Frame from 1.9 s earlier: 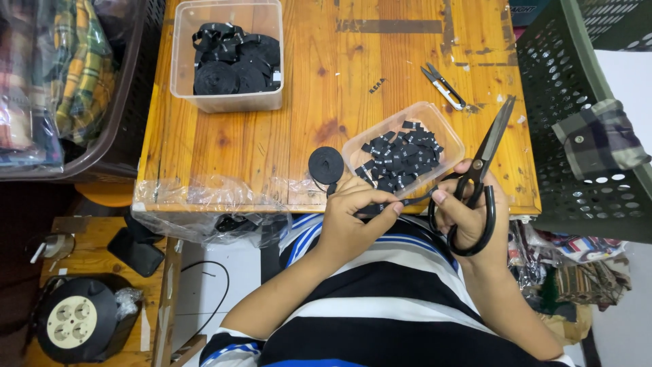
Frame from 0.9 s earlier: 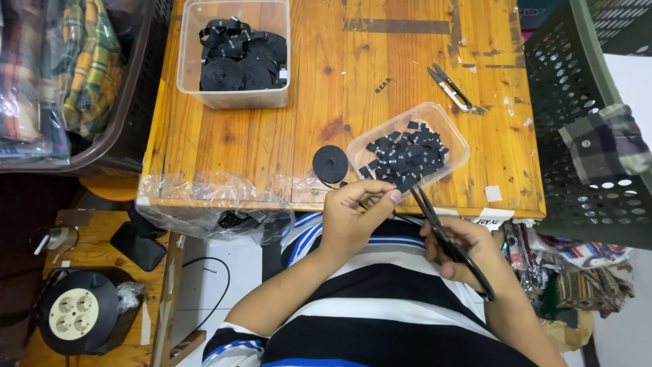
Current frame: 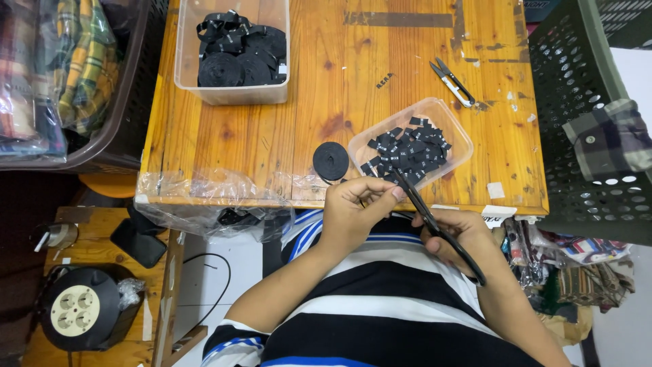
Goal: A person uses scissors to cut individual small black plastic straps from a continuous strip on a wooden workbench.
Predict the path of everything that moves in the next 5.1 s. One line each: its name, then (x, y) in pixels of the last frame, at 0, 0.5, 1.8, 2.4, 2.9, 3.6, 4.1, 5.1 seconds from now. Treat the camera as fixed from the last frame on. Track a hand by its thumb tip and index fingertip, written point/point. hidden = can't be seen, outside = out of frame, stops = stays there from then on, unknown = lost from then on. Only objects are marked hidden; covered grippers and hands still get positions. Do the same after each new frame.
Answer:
large black-handled scissors: (434, 226) (433, 225) (500, 188) (452, 241) (442, 230) (439, 226) (436, 225) (434, 225)
black label strip: (395, 188) (394, 187) (425, 207) (399, 187) (404, 192) (402, 192) stops
left hand: (400, 194)/(399, 189) (398, 194)/(399, 188) (418, 212)/(419, 207) (398, 195)/(400, 188) (407, 199)/(409, 193) (406, 200)/(409, 192) (406, 198)/(409, 190) (402, 197)/(406, 192)
right hand: (422, 245)/(412, 221) (420, 242)/(412, 221) (449, 199)/(480, 176) (445, 277)/(429, 236) (434, 252)/(415, 225) (434, 243)/(416, 228) (432, 244)/(415, 229) (428, 244)/(417, 231)

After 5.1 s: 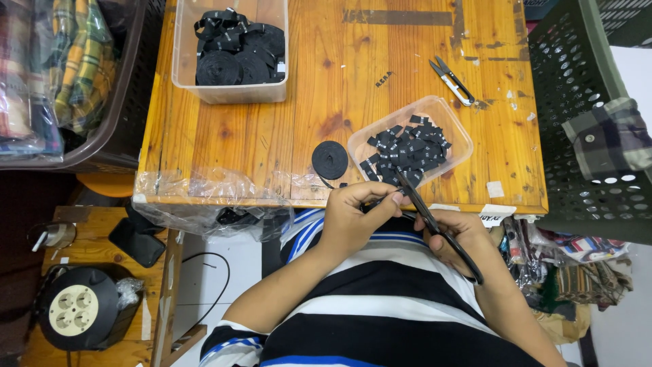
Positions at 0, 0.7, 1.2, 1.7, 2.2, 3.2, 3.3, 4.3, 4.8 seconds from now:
large black-handled scissors: (433, 224) (447, 212) (467, 188) (484, 171) (454, 235) (441, 220) stops
black label strip: (397, 191) (389, 185) (416, 204) (417, 198) (393, 182) (400, 187) stops
left hand: (401, 196)/(405, 192) (396, 189)/(400, 182) (415, 208)/(419, 204) (408, 204)/(412, 197) (391, 187)/(393, 187) (405, 194)/(406, 187) stops
right hand: (428, 244)/(416, 230) (451, 228)/(426, 208) (416, 208)/(445, 180) (441, 187)/(465, 163) (459, 262)/(430, 236) (441, 233)/(414, 224) (441, 233)/(414, 224) (437, 229)/(416, 227) (437, 229)/(417, 227)

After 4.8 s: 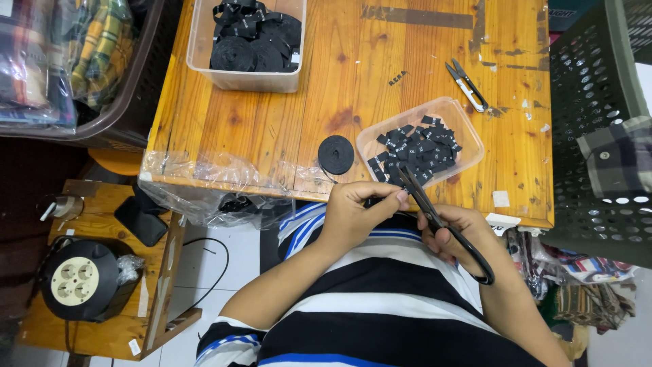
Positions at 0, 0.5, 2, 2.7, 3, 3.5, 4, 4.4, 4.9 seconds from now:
large black-handled scissors: (437, 222) (435, 222) (492, 191) (444, 232) (437, 224) (434, 221) (433, 220) (433, 220) (463, 197)
black label strip: (401, 190) (398, 186) (421, 199) (402, 182) (404, 184) (403, 184) (402, 184) (398, 184) (417, 209)
left hand: (407, 194)/(410, 188) (402, 190)/(405, 184) (410, 206)/(413, 198) (403, 190)/(402, 184) (404, 192)/(406, 186) (404, 191)/(407, 185) (403, 189)/(406, 183) (403, 188)/(404, 180) (413, 208)/(418, 200)
right hand: (436, 232)/(417, 229) (434, 230)/(416, 227) (453, 202)/(475, 181) (454, 270)/(414, 226) (451, 251)/(412, 222) (441, 239)/(410, 217) (436, 236)/(413, 224) (433, 235)/(414, 226) (418, 218)/(439, 189)

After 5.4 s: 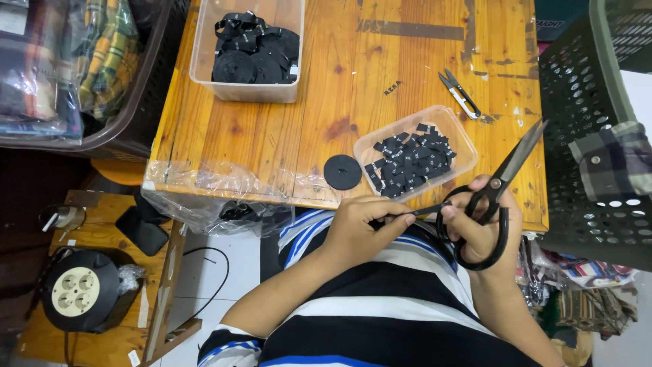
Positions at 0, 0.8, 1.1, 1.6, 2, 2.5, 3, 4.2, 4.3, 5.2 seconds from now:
large black-handled scissors: (492, 194) (443, 237) (436, 233) (435, 230) (433, 230) (433, 229) (432, 228) (472, 210) (472, 209) (459, 240)
black label strip: (424, 211) (409, 197) (408, 197) (402, 196) (400, 196) (398, 196) (396, 194) (418, 226) (419, 224) (406, 187)
left hand: (413, 215)/(416, 209) (410, 204)/(410, 195) (408, 203)/(411, 194) (405, 202)/(407, 191) (404, 203)/(407, 192) (401, 198)/(405, 191) (400, 197)/(404, 192) (417, 228)/(419, 224) (416, 229)/(419, 225) (401, 192)/(404, 186)
right hand: (442, 208)/(470, 184) (441, 270)/(418, 234) (436, 257)/(411, 225) (434, 244)/(412, 231) (430, 242)/(410, 233) (428, 242)/(411, 230) (430, 240)/(415, 232) (423, 231)/(450, 207) (423, 229)/(452, 207) (458, 268)/(435, 236)

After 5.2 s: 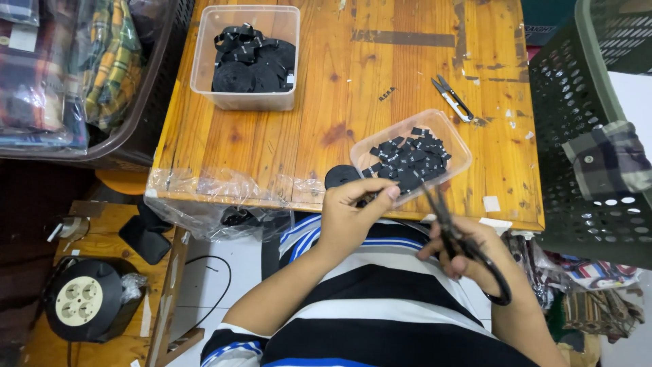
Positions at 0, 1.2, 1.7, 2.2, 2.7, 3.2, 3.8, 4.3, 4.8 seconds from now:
large black-handled scissors: (453, 239) (439, 223) (436, 224) (434, 224) (433, 224) (433, 224) (463, 208) (474, 211) (465, 238)
black label strip: (399, 188) (406, 187) (406, 187) (404, 187) (404, 187) (404, 186) (416, 223) (419, 224) (400, 197)
left hand: (395, 192)/(398, 187) (407, 190)/(409, 187) (408, 192)/(410, 187) (407, 190)/(408, 186) (407, 189)/(409, 186) (407, 187)/(409, 185) (415, 225)/(415, 223) (412, 227)/(411, 223) (398, 205)/(399, 202)
right hand: (453, 265)/(431, 236) (443, 234)/(412, 231) (441, 229)/(413, 232) (435, 229)/(413, 235) (433, 228)/(414, 237) (430, 226)/(415, 236) (419, 230)/(437, 199) (431, 219)/(450, 199) (444, 263)/(438, 225)

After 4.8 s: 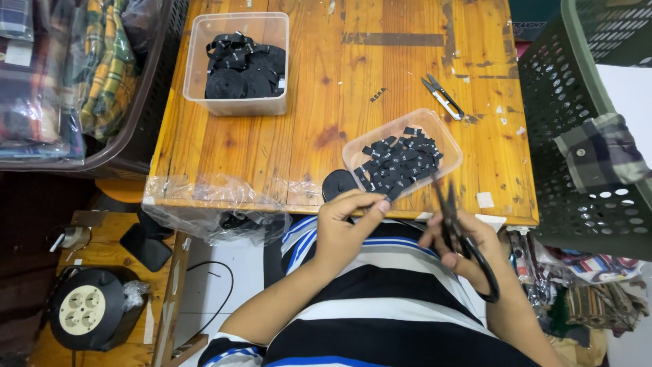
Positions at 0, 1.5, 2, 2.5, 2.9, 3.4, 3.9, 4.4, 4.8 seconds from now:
large black-handled scissors: (456, 234) (428, 226) (428, 225) (427, 225) (428, 226) (435, 215) (457, 206) (469, 213) (445, 246)
black label strip: (390, 196) (395, 196) (395, 195) (395, 195) (394, 195) (393, 195) (411, 227) (398, 202) (401, 201)
left hand: (388, 204)/(389, 201) (397, 201)/(398, 196) (397, 200)/(398, 196) (395, 199)/(397, 196) (396, 199)/(397, 197) (396, 200)/(398, 198) (411, 234)/(414, 226) (393, 212)/(393, 208) (394, 209)/(395, 205)
right hand: (436, 260)/(430, 223) (443, 240)/(405, 232) (434, 238)/(411, 235) (433, 235)/(411, 236) (432, 237)/(413, 238) (441, 224)/(418, 219) (413, 230)/(437, 204) (469, 244)/(441, 201) (437, 274)/(420, 240)

